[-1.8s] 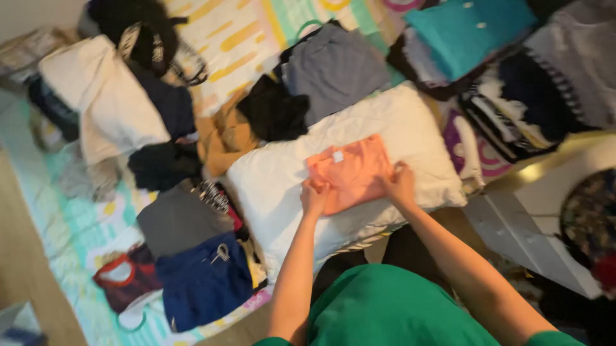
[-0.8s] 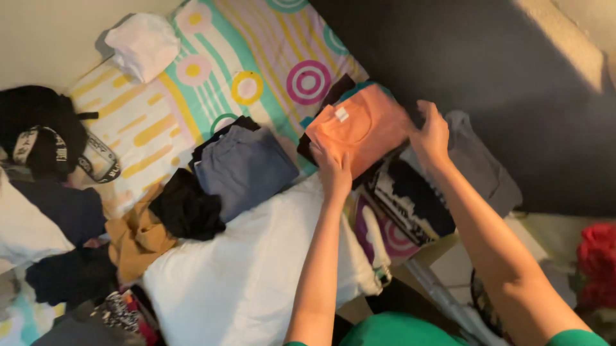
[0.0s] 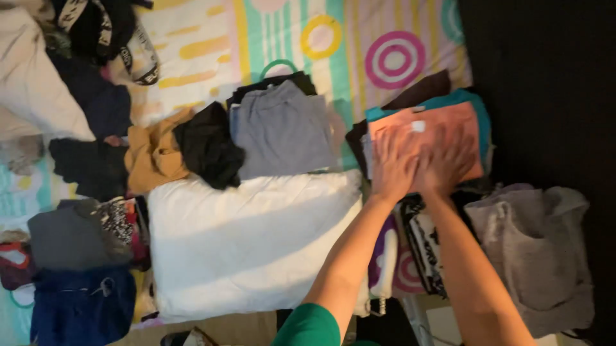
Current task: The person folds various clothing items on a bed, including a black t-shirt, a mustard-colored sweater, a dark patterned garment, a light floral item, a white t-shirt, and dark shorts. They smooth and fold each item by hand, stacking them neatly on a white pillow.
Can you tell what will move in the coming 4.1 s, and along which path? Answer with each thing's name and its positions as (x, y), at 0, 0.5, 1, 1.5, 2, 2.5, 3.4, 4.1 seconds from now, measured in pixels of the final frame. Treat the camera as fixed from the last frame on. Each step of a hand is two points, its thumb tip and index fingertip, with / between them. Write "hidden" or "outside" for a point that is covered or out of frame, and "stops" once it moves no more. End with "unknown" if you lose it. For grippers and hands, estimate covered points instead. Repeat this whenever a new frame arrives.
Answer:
black t-shirt: (209, 145) (209, 145) (209, 145) (175, 255) (196, 342) (221, 275) (161, 272) (178, 323)
left hand: (416, 158)/(416, 135) (268, 202)/(253, 190) (201, 244)/(185, 231) (135, 328)/(113, 325) outside outside outside outside
right hand: (423, 146)/(442, 124) (304, 207)/(299, 188) (221, 217)/(222, 201) outside outside outside outside outside

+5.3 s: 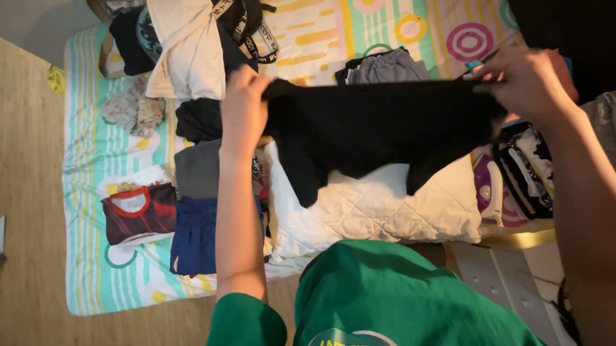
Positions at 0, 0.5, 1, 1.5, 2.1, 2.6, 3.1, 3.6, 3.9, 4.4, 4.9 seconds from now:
black t-shirt: (375, 127) (376, 119) (366, 172) (368, 174) (382, 138) (386, 137) (376, 137) (371, 189) (371, 179) (375, 183) (378, 182)
left hand: (263, 102)/(271, 83) (270, 146)/(277, 147) (298, 222)/(306, 219) (282, 215)/(289, 209) (230, 137)/(234, 130) (238, 102)/(240, 96) (236, 171)/(243, 169) (267, 239)/(269, 238) (278, 187)/(277, 184) (286, 198)/(275, 188) (281, 196)/(273, 195)
right hand: (479, 94)/(478, 77) (516, 123)/(506, 121) (442, 239)/(435, 221) (452, 239)/(447, 225) (548, 157)/(537, 144) (527, 98)/(526, 93) (523, 178)/(520, 171) (487, 250)/(480, 243) (470, 202)/(471, 199) (462, 209)/(483, 188) (423, 220)/(432, 201)

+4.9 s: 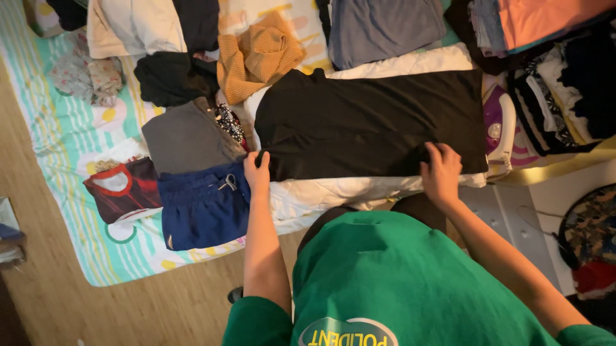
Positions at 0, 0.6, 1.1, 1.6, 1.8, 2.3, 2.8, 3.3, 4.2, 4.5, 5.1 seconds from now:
black t-shirt: (372, 125) (372, 124) (373, 127) (375, 123) (374, 123) (371, 124) (373, 127) (374, 129) (370, 117) (367, 112) (374, 108)
left hand: (268, 154)/(260, 154) (292, 137)/(287, 137) (285, 143)/(275, 143) (284, 146)/(285, 128) (280, 138)/(282, 129) (269, 163)/(268, 154) (275, 149)/(268, 152) (280, 167)/(281, 173) (358, 145)/(353, 121) (355, 116)/(349, 98) (347, 81)/(339, 55)
right hand: (424, 163)/(434, 141) (320, 145)/(328, 147) (315, 154)/(319, 142) (311, 138)/(320, 146) (312, 147)/(311, 133) (331, 176)/(323, 165) (353, 185)/(347, 171) (443, 165)/(437, 176) (363, 153)/(359, 127) (368, 121)/(365, 101) (418, 68)/(424, 47)

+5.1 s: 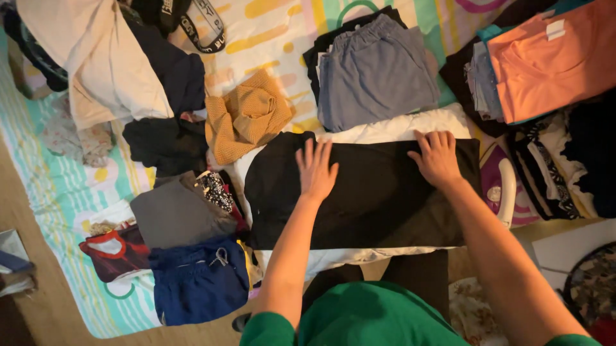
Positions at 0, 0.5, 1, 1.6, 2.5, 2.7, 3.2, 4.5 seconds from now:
black t-shirt: (364, 194) (363, 202) (361, 224) (361, 239) (362, 233) (359, 235) (363, 230) (368, 226)
left hand: (335, 164)/(326, 140) (307, 170)/(298, 152) (272, 215)/(272, 203) (278, 259)/(279, 244) (268, 211)/(262, 211) (270, 211)/(264, 211) (250, 196)/(244, 196) (461, 265)/(482, 243)
right hand: (410, 154)/(416, 132) (426, 162)/(435, 152) (463, 211)/(456, 201) (325, 263)/(315, 240) (314, 206)/(316, 196) (310, 208)/(314, 199) (312, 226)/(305, 213) (482, 208)/(492, 193)

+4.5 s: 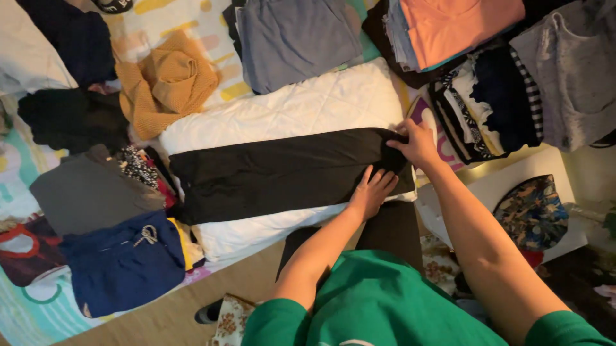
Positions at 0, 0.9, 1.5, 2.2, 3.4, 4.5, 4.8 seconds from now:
black t-shirt: (292, 175) (311, 174) (256, 179) (255, 181) (227, 165) (254, 170) (255, 171)
left hand: (382, 202)/(396, 177) (398, 178)/(391, 166) (205, 215)/(191, 217) (293, 171)/(271, 146) (301, 135)/(284, 97) (260, 236)/(243, 210) (239, 196)/(219, 188)
right hand: (391, 142)/(397, 126) (413, 113)/(423, 116) (213, 169)/(214, 158) (311, 201)/(328, 181) (268, 177)/(264, 169) (303, 209)/(298, 202) (297, 190)/(302, 174)

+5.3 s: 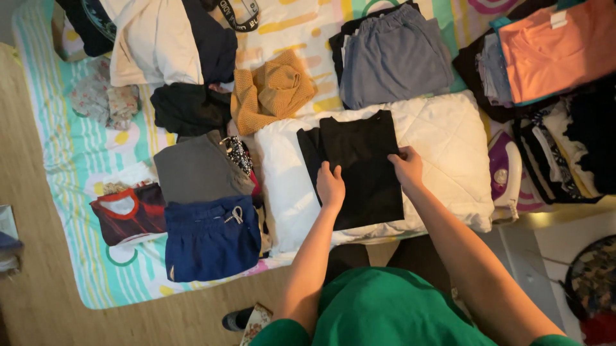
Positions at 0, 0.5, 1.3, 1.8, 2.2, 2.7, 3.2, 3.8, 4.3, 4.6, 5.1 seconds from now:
black t-shirt: (358, 169) (361, 171) (350, 177) (349, 175) (346, 175) (345, 174) (339, 140) (354, 160) (387, 162) (525, 98) (604, 13)
left hand: (338, 166)/(327, 162) (344, 142)/(335, 140) (318, 156)/(295, 152) (307, 139)/(292, 135) (338, 211)/(326, 208) (327, 209)/(309, 202) (296, 141)/(301, 147) (326, 182)/(313, 181) (369, 173)/(348, 155) (499, 103)/(462, 66) (583, 38)/(552, 11)
right hand: (389, 155)/(394, 154) (381, 147)/(382, 137) (379, 153)/(384, 147) (390, 153)/(393, 157) (387, 191)/(396, 192) (384, 188)/(394, 189) (376, 125)/(371, 124) (388, 174)/(395, 181) (428, 156)/(433, 147) (596, 80)/(614, 65) outside

